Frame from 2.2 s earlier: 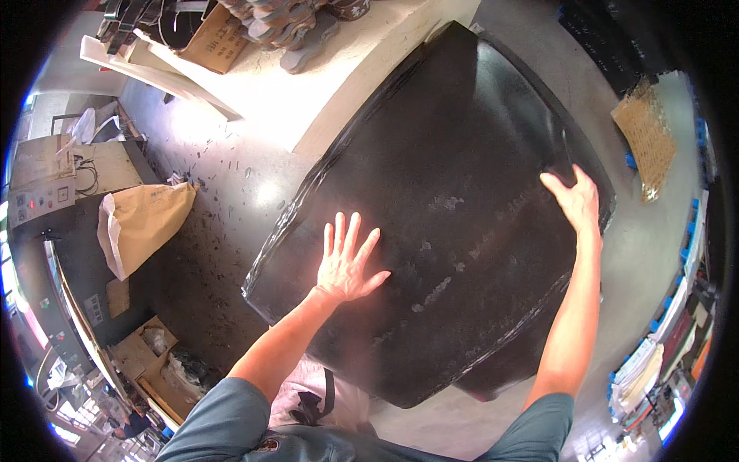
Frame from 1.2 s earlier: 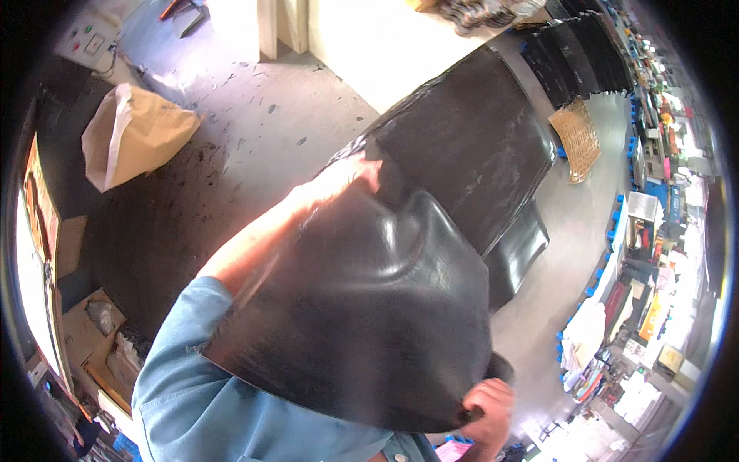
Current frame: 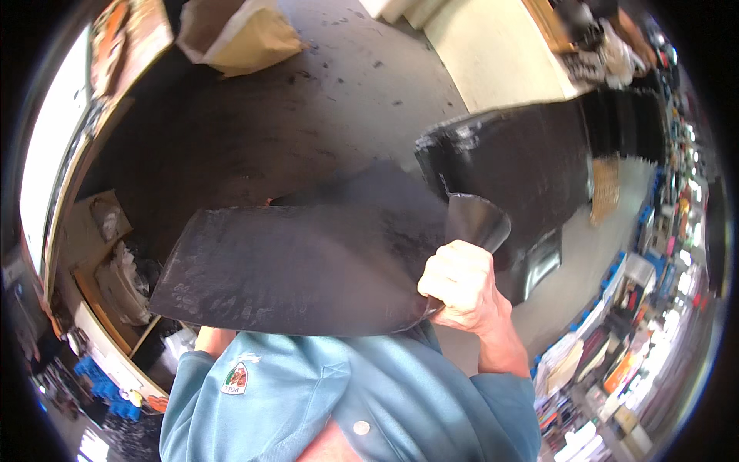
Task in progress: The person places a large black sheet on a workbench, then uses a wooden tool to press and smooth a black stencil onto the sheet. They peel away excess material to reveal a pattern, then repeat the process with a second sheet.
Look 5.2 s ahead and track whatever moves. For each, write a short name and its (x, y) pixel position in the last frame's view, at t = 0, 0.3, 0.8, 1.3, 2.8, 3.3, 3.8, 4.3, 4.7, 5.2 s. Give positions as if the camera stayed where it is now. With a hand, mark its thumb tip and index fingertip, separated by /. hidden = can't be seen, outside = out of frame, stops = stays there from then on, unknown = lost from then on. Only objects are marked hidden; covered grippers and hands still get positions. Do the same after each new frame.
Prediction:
large black rubber sheet: (323, 260) (201, 195) (31, 175) (68, 139) (62, 117) (60, 122) stops
orange sole-shaped cutting die: (111, 40) (111, 40) (111, 40) (111, 40) (111, 40) (111, 40) (125, 11) (136, 5) hidden (26, 164)
left hand: (259, 256)/(262, 250) (194, 243)/(196, 237) (72, 244)/(79, 241) (61, 247)/(66, 245) (34, 165)/(32, 166) (36, 186)/(32, 185) (40, 189)/(35, 186) (40, 185)/(34, 184) (35, 189)/(31, 185) (30, 198)/(30, 189)
right hand: (429, 301)/(437, 291) (237, 233)/(227, 257) unknown

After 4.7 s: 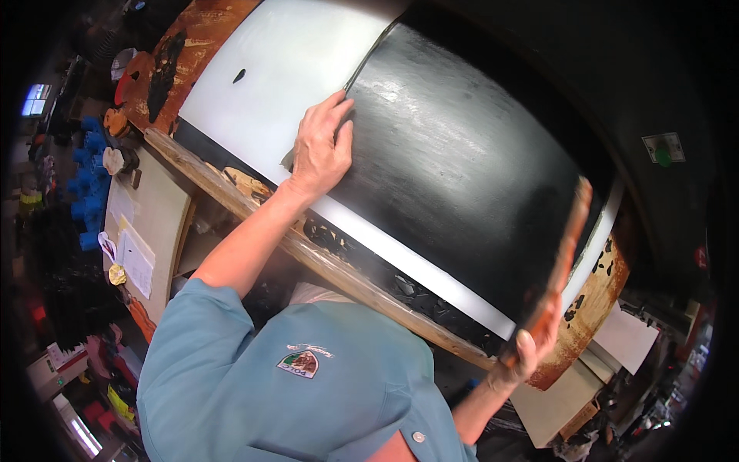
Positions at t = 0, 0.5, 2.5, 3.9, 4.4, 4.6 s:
orange sole-shaped cutting die: (559, 271) (405, 99) hidden (326, 132) (330, 143) (342, 150)
sliding press table with white cutting board: (381, 185) (381, 185) (416, 135) (314, 178) (305, 183) (305, 183)
left hand: (347, 124)/(349, 100) (325, 114)/(339, 100) (374, 153)/(360, 155) (305, 214)/(301, 216) (299, 163)/(305, 142) (306, 175)/(310, 153)
right hand: (521, 333)/(554, 289) (373, 163)/(412, 117) (599, 260)/(591, 256) (330, 177)/(378, 142) (309, 180)/(362, 140) (325, 178)/(379, 142)

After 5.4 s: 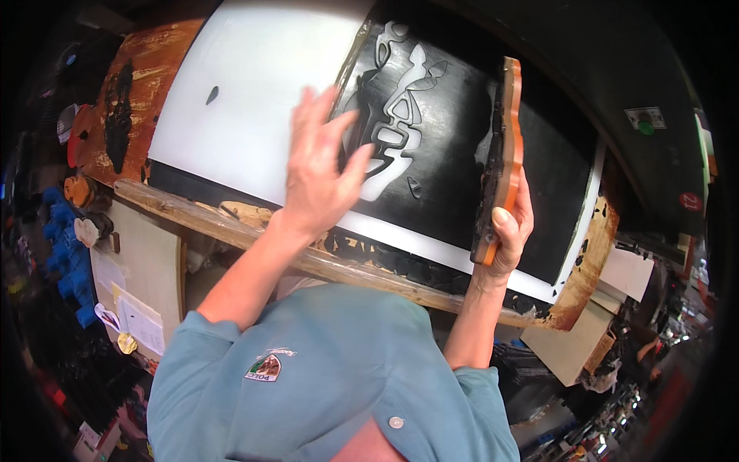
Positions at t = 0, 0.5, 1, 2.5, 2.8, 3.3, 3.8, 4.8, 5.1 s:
orange sole-shaped cutting die: (502, 162) (517, 163) (509, 152) (458, 129) stops
sliding press table with white cutting board: (358, 173) (358, 173) (358, 173) (392, 164) (390, 158) (394, 137) (380, 124) (378, 164) (378, 175)
left hand: (368, 151)/(359, 119) (429, 270)/(431, 249) (424, 251)/(429, 235) (370, 227)/(360, 233) (374, 199)/(356, 208) (397, 185)/(374, 189) (400, 192)/(377, 197) (394, 240)/(378, 238) (414, 129)/(425, 106)
right hand: (496, 210)/(508, 159) (512, 214)/(523, 162) (495, 193)/(520, 152) (489, 169)/(516, 148) (616, 231)/(609, 227) (519, 222)/(521, 225) (523, 230)/(526, 227) (471, 213)/(473, 195) (454, 186)/(493, 150)

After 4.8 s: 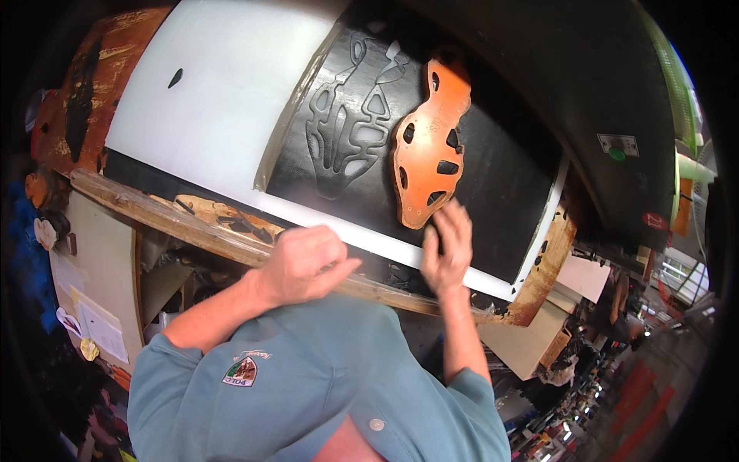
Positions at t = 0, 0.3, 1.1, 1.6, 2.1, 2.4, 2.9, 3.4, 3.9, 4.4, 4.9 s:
orange sole-shaped cutting die: (432, 139) (432, 139) (471, 148) (487, 154) (508, 201) (501, 196) (580, 271) (558, 280) (546, 260) (531, 240) (526, 246)
sliding press table with white cutting board: (335, 167) (347, 183) stops
black rubber sole cutout: hidden hidden (458, 147) (426, 150) (422, 136) (414, 142) stops
left hand: (353, 258)/(337, 256) (380, 140)/(393, 116) (455, 208)/(446, 159) (400, 180)/(391, 189) (438, 149)/(441, 125) (456, 192)/(473, 164) (480, 203)/(500, 174) (474, 282)/(493, 258) (463, 226)/(476, 217) (466, 231)/(482, 215) (446, 318)/(466, 301)
right hand: (432, 228)/(435, 210) (417, 202)/(461, 166) (470, 177)/(476, 139) (493, 190)/(487, 145) (472, 238)/(512, 212) (456, 231)/(507, 213) (575, 318)/(575, 266) (570, 317)/(561, 268) (559, 297)/(546, 253) (503, 263)/(534, 255) (523, 270)/(543, 264)

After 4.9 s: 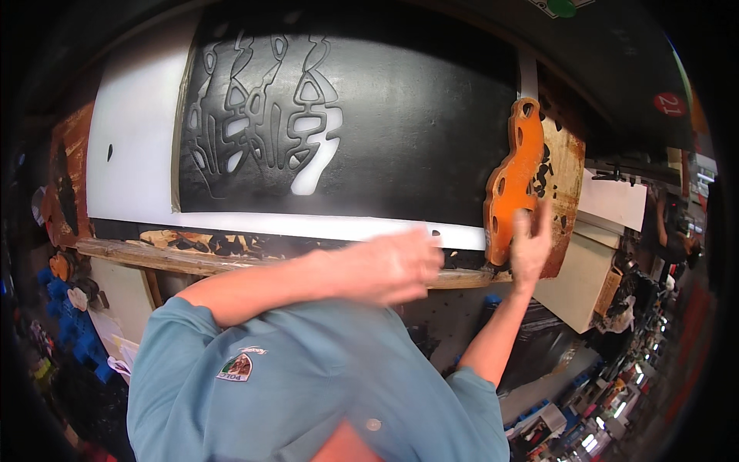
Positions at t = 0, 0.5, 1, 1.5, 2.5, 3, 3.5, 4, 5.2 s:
orange sole-shaped cutting die: (515, 179) (518, 175) (463, 177) (442, 166) (447, 145) (446, 154) (404, 111) (382, 89) hidden
sliding press table with white cutting board: (312, 173) (312, 173) (312, 173) (312, 173) (312, 173) (312, 173) (312, 173) (312, 173) (322, 161)
left hand: (411, 291)/(433, 266) (396, 227)/(415, 189) (416, 290)/(413, 229) (351, 202)/(356, 160) (344, 177)/(347, 156) (345, 176)/(346, 160) (336, 166)/(341, 140) (334, 168)/(340, 137) (325, 224)/(306, 232)
right hand: (517, 210)/(547, 197) (488, 223)/(529, 191) (509, 240)/(475, 169) (510, 220)/(472, 149) (471, 199)/(458, 147) (518, 203)/(460, 142) (383, 186)/(433, 136) (374, 155)/(414, 108) (457, 225)/(458, 229)

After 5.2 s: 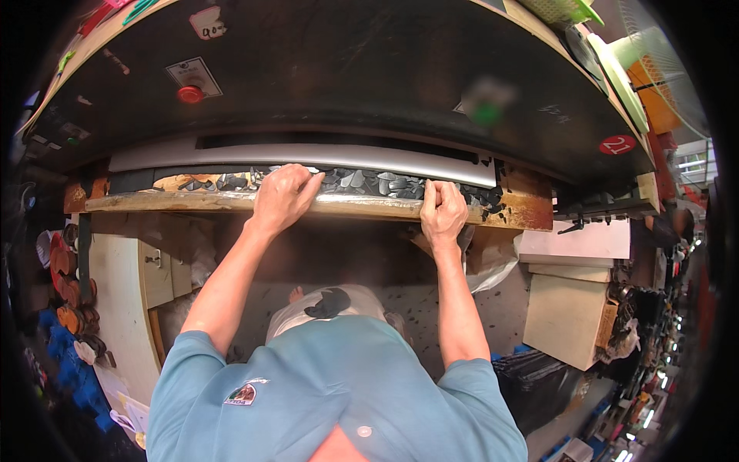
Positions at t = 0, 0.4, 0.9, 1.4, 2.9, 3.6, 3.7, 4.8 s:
orange sole-shaped cutting die: hidden hidden (369, 107) (358, 85) (420, 105) (421, 115) (420, 119) hidden
sliding press table with white cutting board: (318, 164) (311, 162) (292, 159) (298, 149) (298, 149) (316, 168) stops
left hand: (320, 176)/(304, 186) (319, 175)/(304, 183) (321, 192)/(306, 199) (339, 142)/(338, 112) (352, 141)/(337, 101) (334, 206)/(327, 206) (334, 204)/(327, 205) (353, 176)/(336, 183)
right hand: (430, 184)/(432, 190) (427, 183)/(430, 189) (432, 187)/(432, 192) (353, 136)/(376, 93) (409, 147)/(428, 113) (418, 140)/(443, 115) (423, 134)/(448, 112) (447, 181)/(451, 187)

